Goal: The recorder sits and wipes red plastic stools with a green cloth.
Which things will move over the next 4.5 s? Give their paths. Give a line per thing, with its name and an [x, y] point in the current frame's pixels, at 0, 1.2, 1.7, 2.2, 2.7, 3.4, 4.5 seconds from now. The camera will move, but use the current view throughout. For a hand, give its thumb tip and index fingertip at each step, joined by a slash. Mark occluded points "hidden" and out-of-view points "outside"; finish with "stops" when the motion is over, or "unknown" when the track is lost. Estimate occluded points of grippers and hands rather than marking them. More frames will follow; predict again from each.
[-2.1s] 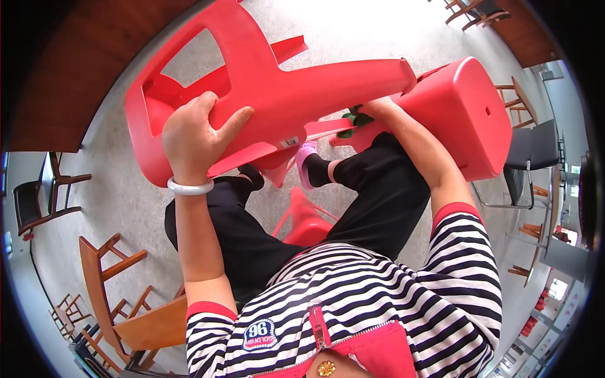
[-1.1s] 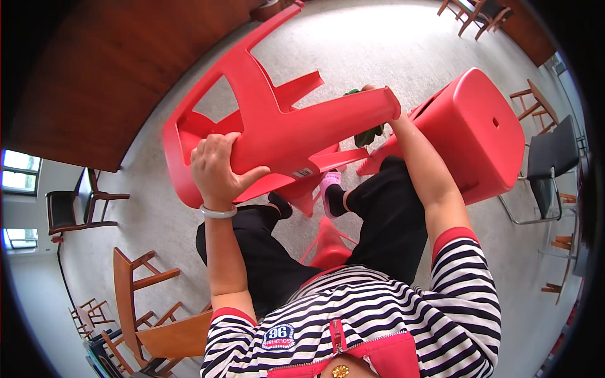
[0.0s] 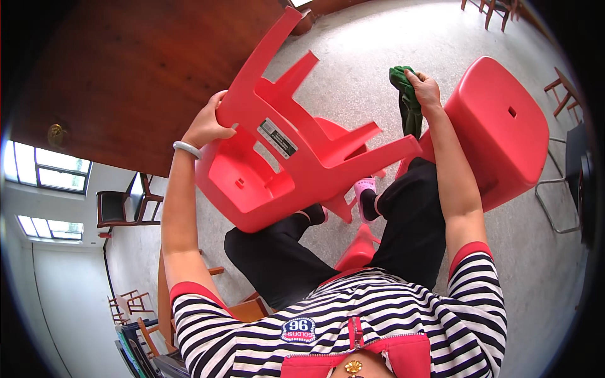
red plastic stool: [279, 151] [295, 136] [295, 138] [297, 132] [294, 132] [293, 137] [294, 139]
green cloth: [407, 97] [365, 96] [316, 106] [321, 110] [317, 115] [324, 104] [338, 96]
left hand: [233, 130]/[229, 92] [287, 161]/[277, 176] [287, 169]/[273, 182] [292, 175]/[276, 183] [300, 180]/[277, 187] stops
right hand: [404, 69]/[402, 75] [362, 89]/[366, 94] [276, 94]/[280, 88] [302, 121]/[305, 115] [322, 112]/[318, 109] [327, 105]/[331, 100] [341, 106]/[339, 107]

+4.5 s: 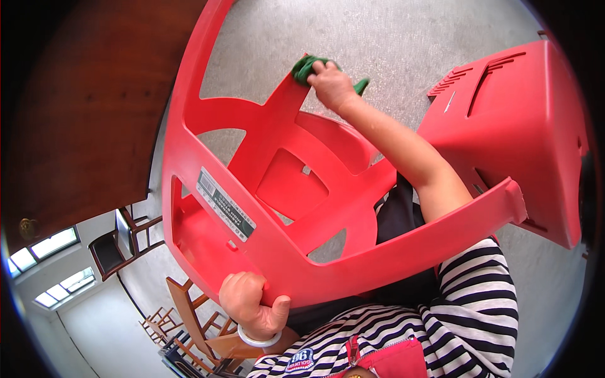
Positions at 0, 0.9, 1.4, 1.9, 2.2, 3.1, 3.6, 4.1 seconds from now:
red plastic stool: [265, 198] [265, 196] [261, 194] [260, 188] [262, 201] [269, 209] [249, 239] [263, 168]
green cloth: [312, 70] [336, 57] [309, 64] [304, 118] [298, 111] [311, 123] [341, 146] [365, 166]
left hand: [295, 293]/[264, 287] [298, 293]/[266, 288] [296, 292]/[265, 282] [292, 290]/[263, 282] [294, 289]/[265, 279] [282, 266]/[259, 260] [278, 253]/[257, 251] [300, 280]/[250, 265]
right hand: [318, 84]/[317, 85] [339, 64]/[337, 62] [316, 81]/[311, 79] [290, 145]/[289, 143] [289, 135]/[285, 133] [306, 154]/[298, 148] [334, 176]/[329, 168] [340, 165]/[337, 153]

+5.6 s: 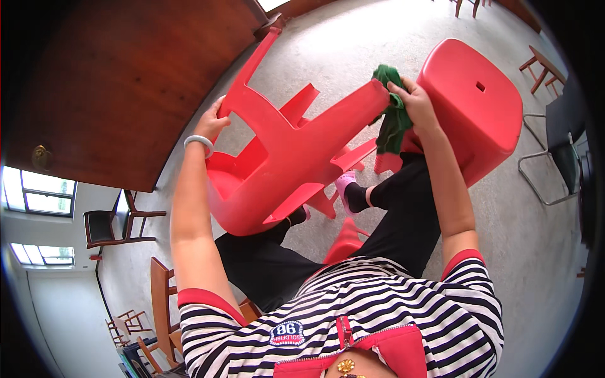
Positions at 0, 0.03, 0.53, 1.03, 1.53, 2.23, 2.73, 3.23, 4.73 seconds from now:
red plastic stool: [274, 146] [273, 146] [274, 144] [270, 149] [276, 139] [275, 143] [277, 139] [279, 143] [263, 160]
green cloth: [392, 109] [389, 114] [376, 144] [320, 111] [330, 125] [344, 104] [311, 130] [336, 100] [293, 148]
left hand: [228, 120]/[227, 96] [227, 120]/[225, 96] [292, 160]/[264, 136] [292, 171]/[269, 148] [303, 180]/[277, 153] [297, 184]/[271, 160] [291, 184]/[268, 161] [292, 187]/[268, 163] [297, 182]/[288, 154]
right hand: [390, 83]/[385, 78] [388, 87]/[383, 82] [377, 111]/[374, 106] [319, 118]/[319, 104] [301, 146]/[296, 143] [342, 100]/[346, 95] [296, 152]/[295, 151] [334, 106]/[332, 105] [284, 165]/[280, 165]

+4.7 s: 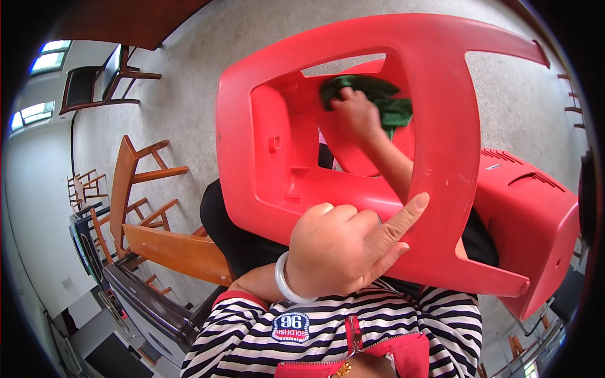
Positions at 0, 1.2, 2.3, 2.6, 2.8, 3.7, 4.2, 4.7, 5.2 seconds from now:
red plastic stool: [364, 151] [354, 159] [359, 157] [352, 162] [363, 152] [361, 151] [362, 146] [356, 146] [430, 163]
green cloth: [369, 97] [294, 159] [308, 159] [270, 104] [280, 97] [391, 100] [319, 104] [398, 122] [401, 148]
left hand: [398, 243]/[420, 195] [392, 252]/[425, 201] [405, 255]/[411, 209] [402, 255]/[408, 208] [412, 255]/[420, 207] [410, 242]/[439, 192] [406, 243]/[435, 186] [413, 229]/[437, 177] [409, 199]/[431, 165]
right hand: [343, 110]/[338, 106] [297, 190]/[290, 181] [307, 144]/[309, 141] [264, 127]/[258, 100] [273, 130]/[260, 108] [409, 108]/[406, 94] [327, 124]/[320, 119] [451, 118]/[446, 106] [443, 120]/[445, 109]

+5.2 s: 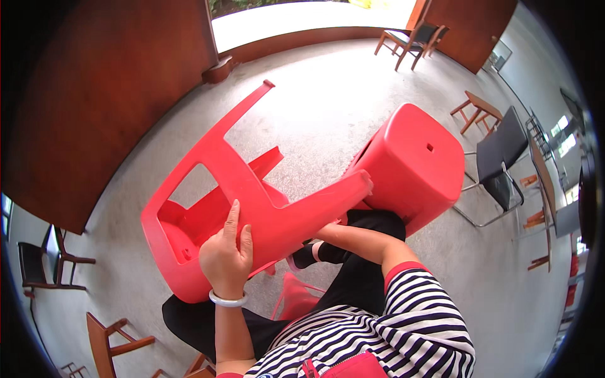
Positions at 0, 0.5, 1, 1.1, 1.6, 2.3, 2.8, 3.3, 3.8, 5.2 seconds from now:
red plastic stool: [236, 203] [225, 205] [217, 191] [217, 183] [204, 191] [213, 195] [211, 187] [207, 173] [201, 173] [200, 174]
green cloth: [279, 223] [293, 239] [303, 179] [309, 176] [281, 192] [296, 194] [320, 190] [276, 212] [270, 215] [264, 226]
left hand: [246, 228]/[236, 203] [233, 227]/[223, 206] [219, 186]/[205, 173] [224, 180]/[209, 166] [203, 183]/[189, 170] [207, 185]/[194, 172] [208, 178]/[195, 165] [212, 178]/[202, 189] [203, 180]/[198, 191] [191, 217]/[164, 224]
right hand: [286, 182]/[283, 175] [289, 222]/[285, 216] [304, 176]/[306, 164] [304, 171]/[306, 161] [291, 195]/[285, 191] [291, 203]/[286, 202] [313, 179]/[310, 168] [268, 197]/[268, 189] [248, 219]/[260, 190] [241, 218]/[265, 201]

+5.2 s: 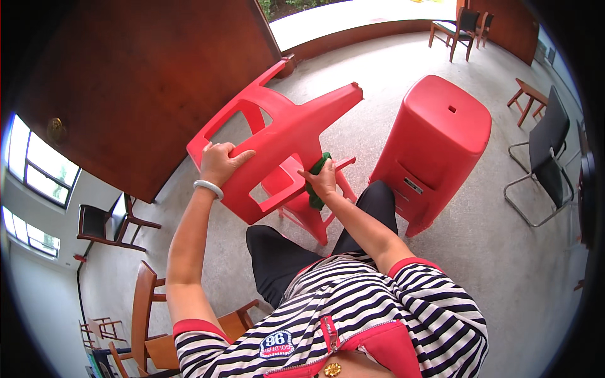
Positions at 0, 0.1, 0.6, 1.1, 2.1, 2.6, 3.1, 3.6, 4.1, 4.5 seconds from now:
red plastic stool: [269, 142] [270, 131] [319, 65] [416, 103] [436, 103] [444, 132] stops
green cloth: [318, 181] [316, 178] [322, 161] [368, 153] [365, 145] [370, 148] [367, 155] [358, 152] [354, 167] [362, 162]
red plastic stool: [298, 200] [298, 200] [298, 200] [298, 200] [298, 200] [298, 200] [298, 200] [310, 182] [299, 179] [299, 178]
left hand: [253, 153]/[233, 160] [251, 147]/[229, 152] [312, 117]/[279, 77] [439, 119]/[459, 83] [487, 100]/[485, 53] [504, 103]/[507, 81] [354, 92]/[353, 83] [303, 215]/[296, 207] [326, 192]/[312, 178] [325, 178]/[308, 167]
right hand: [298, 172]/[320, 161] [296, 168]/[322, 159] [312, 134]/[332, 132] [385, 119]/[382, 129] [368, 125]/[369, 133] [375, 126]/[375, 131] [372, 133]/[374, 136] [366, 132]/[369, 132] [366, 144]/[366, 144] [373, 142]/[373, 141]

